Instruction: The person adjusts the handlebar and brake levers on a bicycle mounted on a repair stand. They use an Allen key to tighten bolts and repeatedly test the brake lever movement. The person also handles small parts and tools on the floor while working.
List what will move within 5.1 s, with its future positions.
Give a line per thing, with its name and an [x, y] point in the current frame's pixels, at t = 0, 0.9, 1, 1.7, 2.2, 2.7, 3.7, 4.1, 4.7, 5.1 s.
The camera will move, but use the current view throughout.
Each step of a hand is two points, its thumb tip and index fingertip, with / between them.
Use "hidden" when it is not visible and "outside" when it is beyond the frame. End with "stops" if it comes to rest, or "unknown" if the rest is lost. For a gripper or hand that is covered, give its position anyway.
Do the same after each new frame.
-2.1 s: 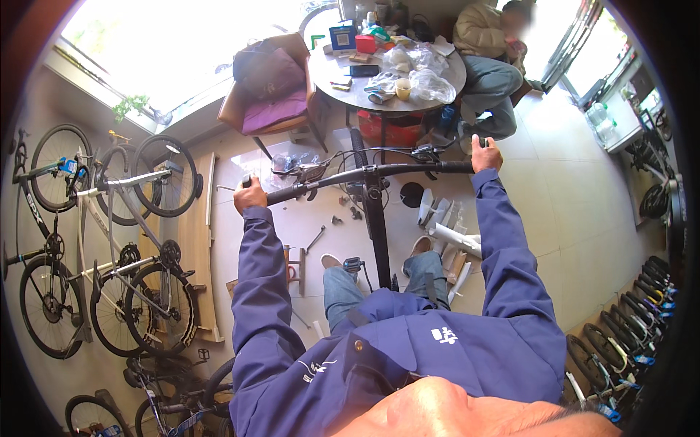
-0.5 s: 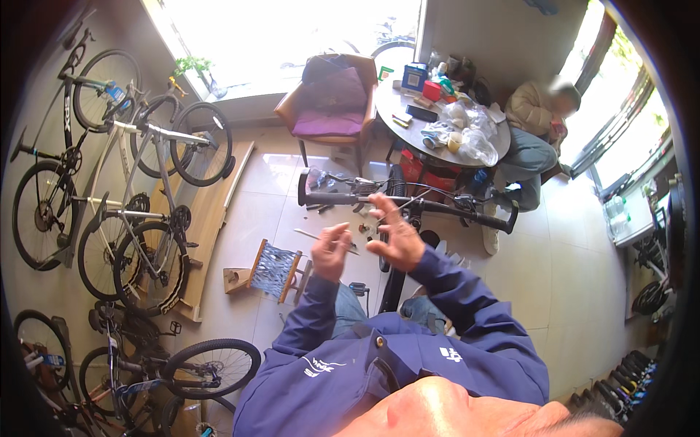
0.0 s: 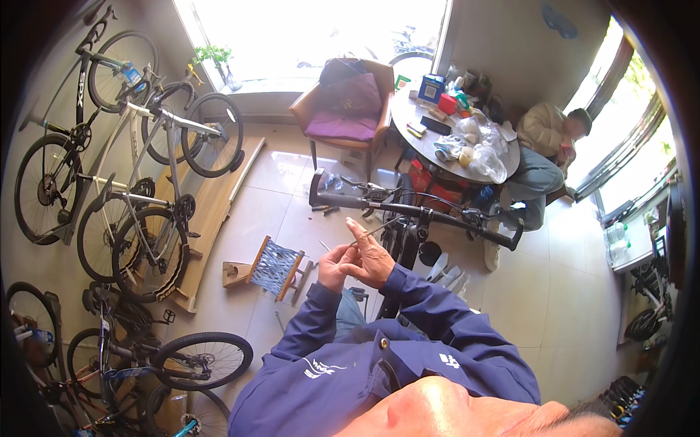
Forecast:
long silver Allen key: [329, 250] [288, 223] [287, 223] [289, 219] [290, 219] [289, 222] [295, 227] [351, 251] [326, 210] [316, 228]
thin dark Allen key: [375, 229] [329, 205] [326, 203] hidden hidden [303, 156] [331, 209] [376, 203] [401, 197] hidden
left hand: [351, 250]/[355, 244] [319, 215]/[314, 210] [316, 212]/[312, 208] [319, 209]/[315, 206] [319, 209]/[316, 208] [320, 208]/[316, 209] [317, 235]/[321, 232] [353, 252]/[353, 244] [333, 205]/[326, 203] [322, 225]/[317, 223]
right hand: [341, 268]/[353, 221] [344, 199]/[342, 197] [340, 195]/[338, 195] [338, 186]/[336, 186] [334, 182]/[332, 182] [317, 183]/[317, 182] [344, 228]/[344, 216] [391, 204]/[383, 210] [398, 199]/[411, 205] [403, 199]/[413, 205]

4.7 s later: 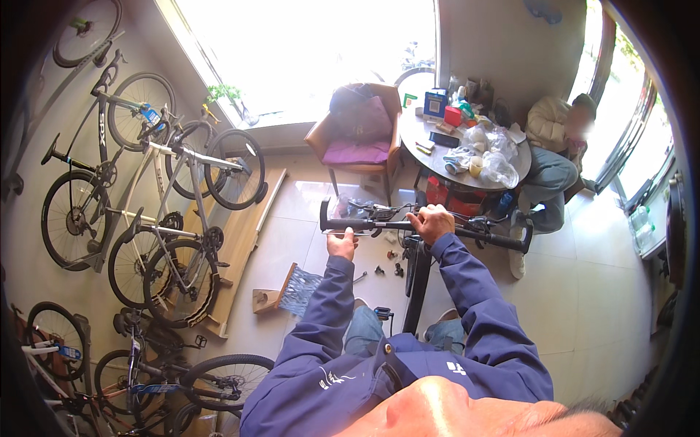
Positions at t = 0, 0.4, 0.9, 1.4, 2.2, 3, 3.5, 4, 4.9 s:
long silver Allen key: [342, 234] [335, 252] [326, 244] [325, 241] [311, 249] [317, 240] [308, 232] [305, 227] [384, 274]
thin dark Allen key: [411, 214] hidden hidden hidden hidden hidden hidden hidden [403, 270]
left hand: [349, 228]/[342, 227] [340, 248]/[335, 246] [332, 243]/[336, 241] [340, 250]/[327, 249] [298, 257]/[298, 260] [294, 239]/[301, 245] [300, 219]/[292, 224] [292, 215]/[294, 219] [380, 274]/[387, 276]
right hand: [408, 216]/[422, 221] [413, 216]/[423, 221] [418, 215]/[426, 222] [420, 216]/[428, 221] [419, 215]/[427, 221] [422, 215]/[429, 220] [421, 215]/[427, 221] [419, 215]/[426, 219] [399, 277]/[397, 279]

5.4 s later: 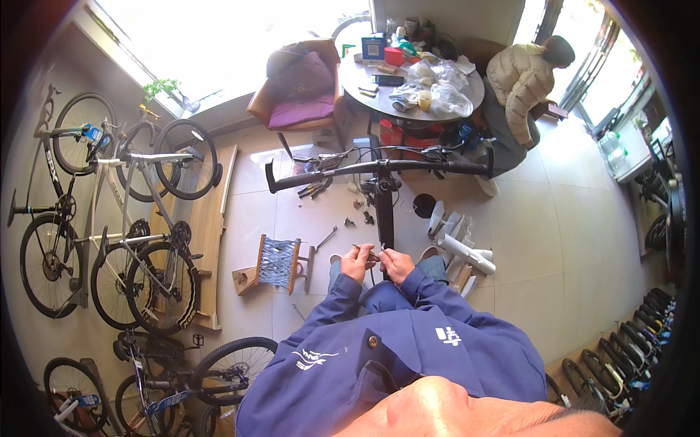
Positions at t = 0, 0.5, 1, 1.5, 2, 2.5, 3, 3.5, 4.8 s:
long silver Allen key: [381, 250] [392, 251] [371, 237] [336, 188] [343, 186] [346, 185] [349, 182] [345, 177] [298, 192]
thin dark Allen key: [362, 252] [370, 267] [357, 258] [334, 225] [338, 222] [341, 224] [341, 222] [344, 219] hidden
left hand: [364, 245]/[371, 247] [357, 249]/[364, 248] [357, 237]/[362, 239] [326, 189]/[330, 191] [326, 188]/[331, 191] [329, 190]/[333, 192] [328, 189]/[334, 191] [328, 186]/[335, 190] [277, 186]/[284, 191]
right hand: [380, 254]/[380, 260] [391, 259]/[392, 250] [379, 243]/[377, 238] [341, 191]/[337, 187] [351, 184]/[356, 179] [356, 183]/[360, 179] [364, 175]/[367, 169] [351, 161]/[347, 171] [309, 185]/[308, 170]

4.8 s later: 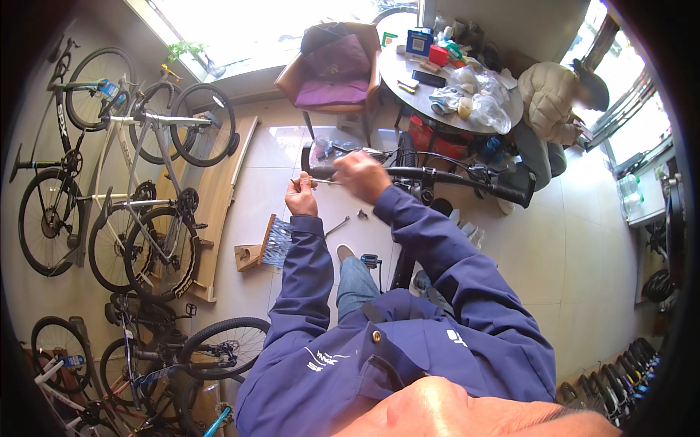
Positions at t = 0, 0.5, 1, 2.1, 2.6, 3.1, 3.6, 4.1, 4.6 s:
long silver Allen key: [323, 181] [333, 188] [338, 190] hidden hidden [504, 160] [498, 161] stops
left hand: [301, 172]/[307, 179] [299, 184]/[309, 189] [309, 187]/[316, 191] [345, 186]/[335, 149] [342, 172]/[344, 143] [340, 170]/[343, 144] stops
right hand: [338, 178]/[339, 162] [352, 151]/[368, 150] [358, 149]/[370, 152] [489, 190]/[496, 171] [486, 207]/[492, 164] [484, 191]/[496, 164] [488, 189]/[492, 167] [492, 184]/[491, 165] [494, 183]/[492, 165]

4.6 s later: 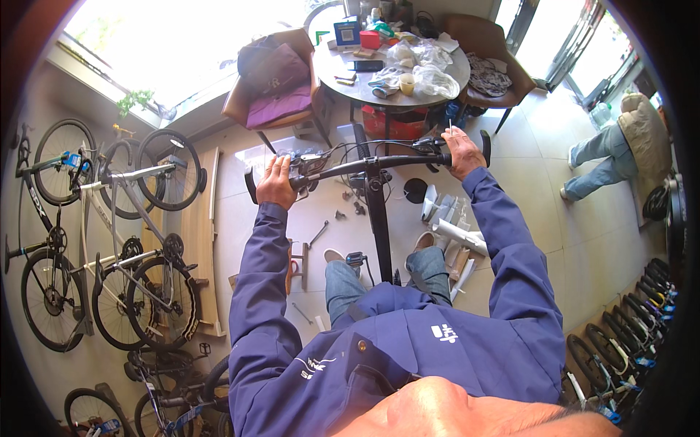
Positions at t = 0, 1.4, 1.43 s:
long silver Allen key: [450, 126] [304, 164] [304, 163]
right hand: [451, 151]/[445, 133] [293, 161]/[313, 156] [293, 161]/[313, 156]

